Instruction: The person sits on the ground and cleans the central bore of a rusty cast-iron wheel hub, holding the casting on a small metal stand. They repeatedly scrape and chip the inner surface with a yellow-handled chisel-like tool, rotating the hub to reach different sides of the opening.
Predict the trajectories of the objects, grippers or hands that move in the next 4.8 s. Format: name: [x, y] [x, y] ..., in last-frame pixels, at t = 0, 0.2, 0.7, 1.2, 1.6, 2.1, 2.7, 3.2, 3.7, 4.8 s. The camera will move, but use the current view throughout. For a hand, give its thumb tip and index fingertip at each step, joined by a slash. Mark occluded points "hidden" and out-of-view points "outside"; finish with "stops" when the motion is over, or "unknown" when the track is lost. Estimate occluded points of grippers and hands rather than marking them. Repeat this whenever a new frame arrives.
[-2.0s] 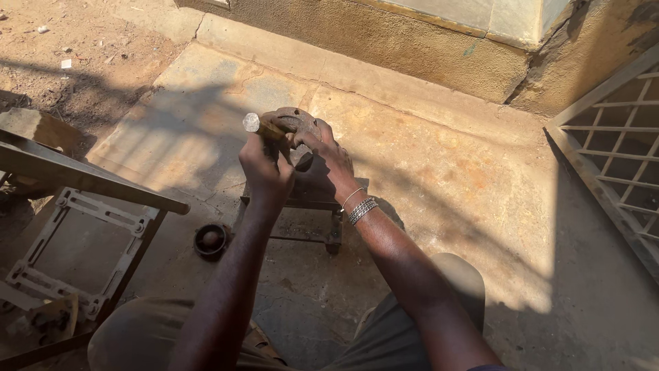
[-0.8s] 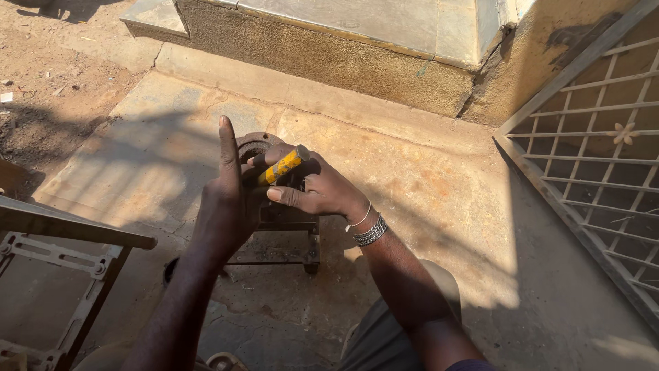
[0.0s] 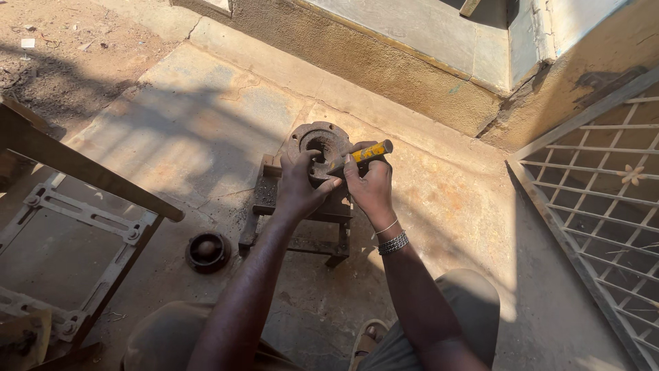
yellow-handled chisel: [359, 157] [358, 150] [378, 143] [369, 134] [347, 137] [359, 135] [377, 140] [366, 147] [357, 151] [385, 148]
left hand: [338, 184]/[315, 152] [340, 185]/[316, 153] [341, 182]/[294, 135] [339, 184]/[292, 137] [339, 182]/[293, 133] stops
right hand: [347, 157]/[349, 155] [344, 150]/[348, 151] [358, 141]/[357, 142] [346, 136]/[348, 142] [334, 137]/[339, 144] [342, 135]/[349, 145] [356, 138]/[358, 140] [354, 139]/[357, 144] [346, 153]/[351, 159] [363, 143]/[364, 144]

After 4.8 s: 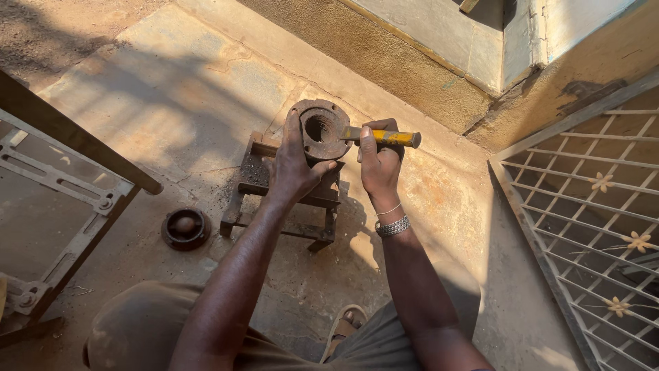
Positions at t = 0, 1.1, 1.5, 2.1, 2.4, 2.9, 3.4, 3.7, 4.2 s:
yellow-handled chisel: [379, 136] [364, 126] [363, 134] [374, 129] [378, 134] [366, 135] [360, 132] [360, 128] [357, 126]
right hand: [357, 129]/[357, 130] [346, 127]/[349, 132] [353, 131]/[355, 134] [353, 127]/[355, 130] [356, 126]/[355, 126] [348, 129]/[349, 129] [348, 125]/[349, 123] [345, 129]/[348, 130] [342, 128]/[346, 131]

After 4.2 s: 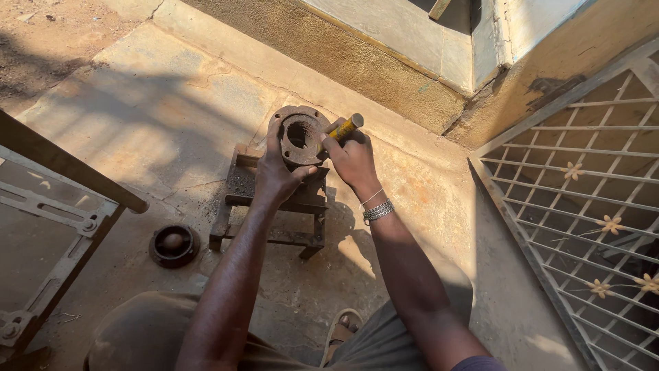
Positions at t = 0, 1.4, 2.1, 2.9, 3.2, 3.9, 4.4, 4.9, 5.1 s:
yellow-handled chisel: [339, 133] [358, 156] [349, 151] [357, 142] [362, 161] [360, 150] [354, 138] [348, 139] [358, 138]
left hand: [318, 167]/[274, 116] [325, 186]/[297, 156] [324, 179]/[297, 151] [322, 176]/[294, 138] [323, 180]/[295, 149] [321, 180]/[297, 154] stops
right hand: [324, 135]/[329, 138] [355, 141]/[347, 150] [338, 140]/[336, 153] [344, 132]/[342, 143] [358, 146]/[350, 157] [353, 132]/[346, 143] [336, 122]/[334, 137] [341, 117]/[335, 132] [341, 125]/[337, 140]

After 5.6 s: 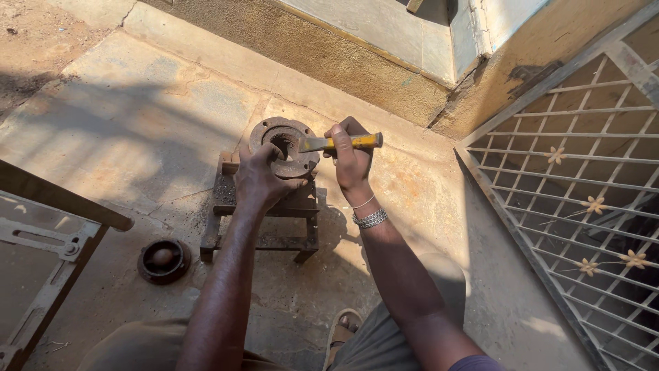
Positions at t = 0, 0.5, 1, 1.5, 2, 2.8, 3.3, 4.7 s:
yellow-handled chisel: [341, 142] [338, 139] [335, 137] [342, 136] [347, 139] [329, 144] stops
left hand: [303, 184]/[278, 158] [302, 184]/[280, 158] [302, 184]/[283, 158] [297, 186]/[280, 158] [298, 183]/[282, 157] [304, 184]/[288, 153] [309, 184]/[289, 155] [313, 178]/[260, 131]
right hand: [325, 130]/[325, 144] [317, 127]/[316, 146] [312, 123]/[317, 139] [321, 123]/[324, 136] [324, 125]/[328, 138] [330, 126]/[334, 141] [325, 131]/[326, 144] [305, 124]/[314, 146]

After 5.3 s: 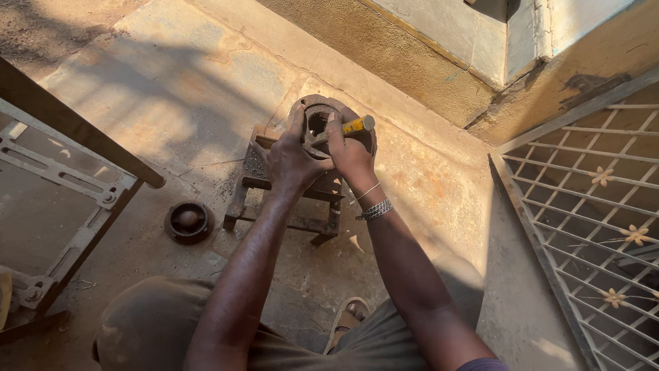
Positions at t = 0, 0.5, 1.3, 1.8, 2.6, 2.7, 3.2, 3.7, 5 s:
yellow-handled chisel: [343, 131] [342, 131] [361, 127] [361, 128] [371, 126] [385, 128] [373, 134] [378, 136] [372, 134]
left hand: [342, 164]/[297, 108] [341, 165]/[297, 106] [336, 169]/[312, 129] [336, 168]/[314, 131] [339, 165]/[316, 138] [337, 165]/[314, 138] [330, 167]/[308, 138] [335, 161]/[311, 136] [341, 158]/[316, 131]
right hand: [343, 111]/[345, 129] [338, 114]/[341, 126] [354, 117]/[354, 132] [355, 116]/[353, 133] [361, 115]/[363, 128] [367, 109]/[364, 124] [356, 117]/[352, 132] [358, 118]/[358, 132] [364, 119]/[357, 129]

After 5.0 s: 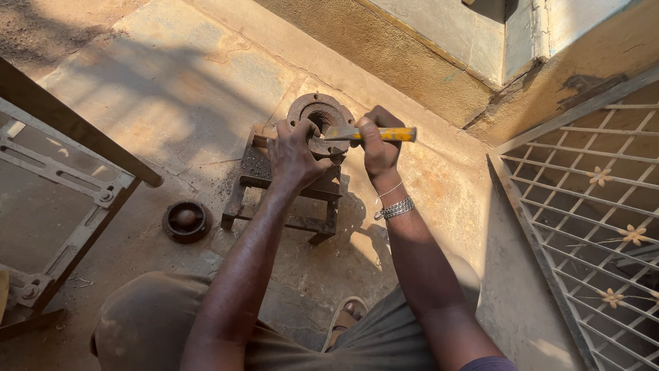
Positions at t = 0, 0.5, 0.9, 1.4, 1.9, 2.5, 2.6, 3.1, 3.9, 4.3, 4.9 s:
yellow-handled chisel: [370, 134] [377, 134] [374, 133] [365, 133] [364, 127] [361, 132] [350, 130] [357, 135] [373, 133] [359, 137] [364, 139]
right hand: [362, 118]/[355, 129] [369, 114]/[372, 129] [359, 120]/[361, 134] [351, 121]/[354, 134] [351, 117]/[354, 131] [350, 113]/[352, 128] [342, 118]/[348, 133] [347, 126]/[355, 139] [356, 123]/[360, 136] [356, 122]/[358, 135] [353, 128]/[354, 136]

